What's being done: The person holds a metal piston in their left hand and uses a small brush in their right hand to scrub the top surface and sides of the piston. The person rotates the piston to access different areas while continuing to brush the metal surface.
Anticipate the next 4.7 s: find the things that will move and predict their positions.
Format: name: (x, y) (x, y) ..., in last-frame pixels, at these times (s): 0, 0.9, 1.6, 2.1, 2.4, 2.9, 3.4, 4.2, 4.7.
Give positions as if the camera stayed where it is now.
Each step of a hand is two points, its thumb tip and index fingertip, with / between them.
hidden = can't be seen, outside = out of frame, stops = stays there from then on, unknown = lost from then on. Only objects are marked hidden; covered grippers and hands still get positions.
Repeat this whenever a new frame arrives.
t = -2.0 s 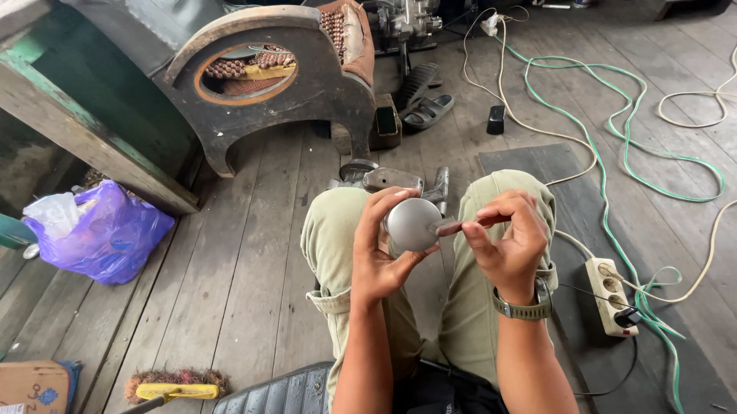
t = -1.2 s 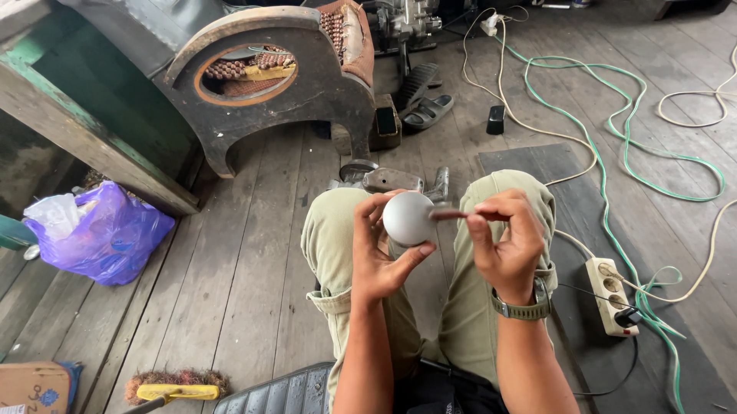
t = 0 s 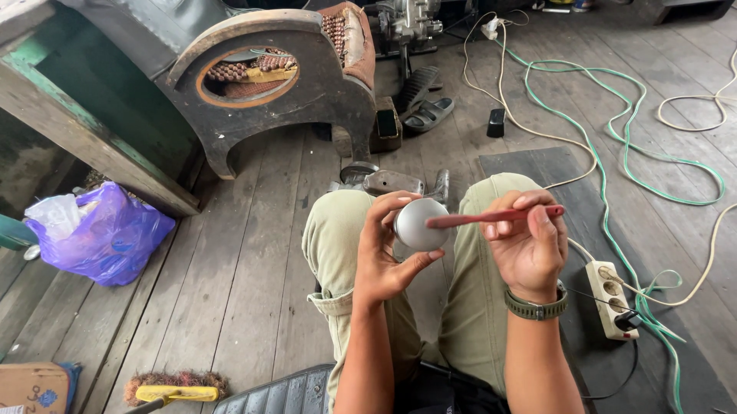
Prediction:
silver metal piston: (420, 224) (420, 223) (424, 225) (424, 226) (425, 226) (430, 231) (431, 231) (439, 234) (441, 237)
left hand: (445, 253)/(406, 199) (442, 256)/(403, 199) (444, 255)/(405, 202) (445, 257)/(408, 203) (445, 257)/(408, 203) (449, 260)/(415, 205) (447, 262)/(414, 207) (451, 260)/(414, 219) (453, 261)/(425, 217)
right hand: (540, 208)/(523, 206) (519, 217)/(513, 217) (504, 222)/(514, 219) (521, 209)/(527, 209) (524, 206)/(530, 206) (512, 218)/(519, 217) (528, 209)/(530, 212) (520, 213)/(523, 215) (520, 211)/(523, 214)

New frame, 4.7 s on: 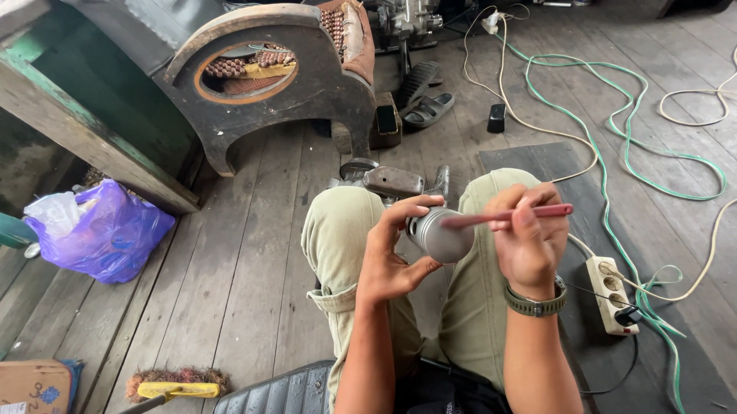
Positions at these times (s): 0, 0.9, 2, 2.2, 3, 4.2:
right hand: (521, 207)/(524, 210) (521, 206)/(522, 210) (525, 208)/(522, 214) (524, 207)/(519, 217) (517, 214)/(513, 225) (524, 206)/(513, 217)

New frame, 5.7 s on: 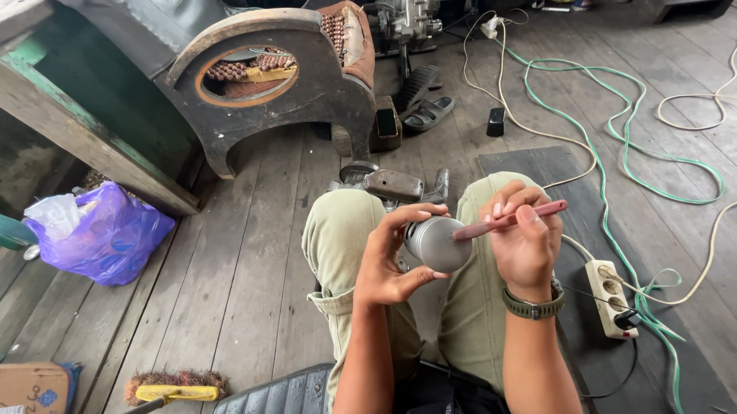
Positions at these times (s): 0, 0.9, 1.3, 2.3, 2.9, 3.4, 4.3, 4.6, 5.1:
small red brush: (509, 220) (505, 225) (500, 231) (495, 238) (497, 234) (501, 235) (508, 230) (508, 230) (514, 221)
right hand: (526, 212)/(510, 219) (520, 215)/(502, 221) (514, 220)/(496, 223) (505, 227)/(488, 229) (510, 224)/(491, 226) (516, 224)/(497, 227) (520, 220)/(503, 224) (520, 220)/(503, 223) (530, 214)/(516, 221)

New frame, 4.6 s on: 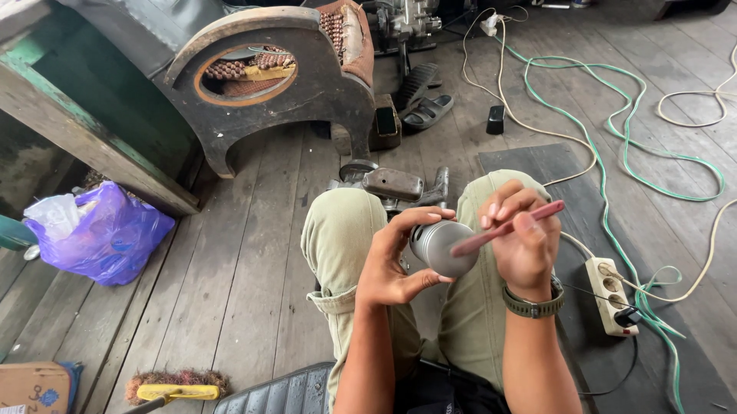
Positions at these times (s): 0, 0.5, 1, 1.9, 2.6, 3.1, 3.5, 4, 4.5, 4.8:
right hand: (519, 218)/(502, 221) (530, 212)/(516, 219) (515, 217)/(505, 229) (521, 214)/(515, 232) (533, 206)/(525, 231) (519, 214)/(512, 233) (529, 208)/(522, 225) (519, 216)/(511, 230) stops

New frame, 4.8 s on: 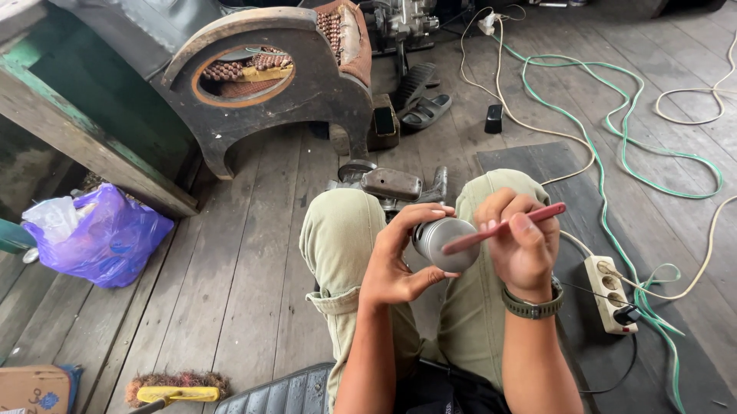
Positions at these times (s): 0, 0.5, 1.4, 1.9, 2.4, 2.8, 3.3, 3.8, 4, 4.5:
small red brush: (503, 228) (513, 217) (513, 219) (503, 229) (513, 216) (502, 228) (513, 213) (505, 226) (506, 224) (511, 216)
right hand: (516, 218)/(507, 233) (527, 207)/(522, 227) (526, 210)/(520, 230) (513, 218)/(507, 235) (527, 207)/(519, 230) (513, 217)/(506, 237) (526, 205)/(521, 229) (517, 214)/(510, 234) (517, 214)/(510, 232) (525, 207)/(518, 232)

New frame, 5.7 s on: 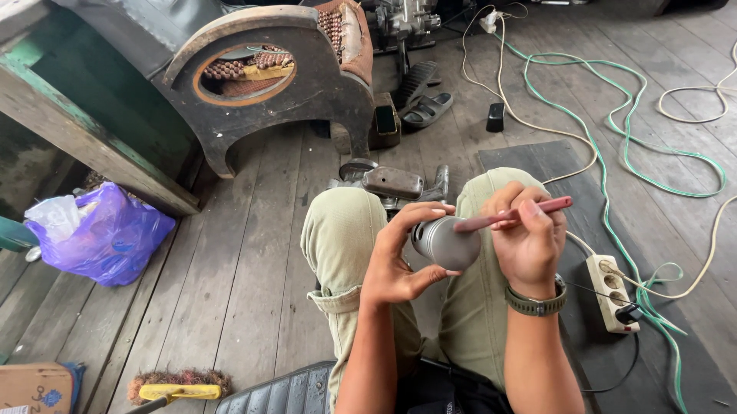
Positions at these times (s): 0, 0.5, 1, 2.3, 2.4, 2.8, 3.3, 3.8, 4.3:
small red brush: (512, 214) (505, 226) (504, 224) (510, 219) (514, 217) (501, 228) (512, 219) (509, 218) (502, 226)
right hand: (526, 203)/(518, 227) (517, 214)/(510, 231) (516, 212)/(511, 231) (520, 210)/(515, 230) (527, 206)/(520, 229) (514, 216)/(508, 238) (524, 209)/(518, 231) (521, 208)/(515, 229) (513, 214)/(508, 233)

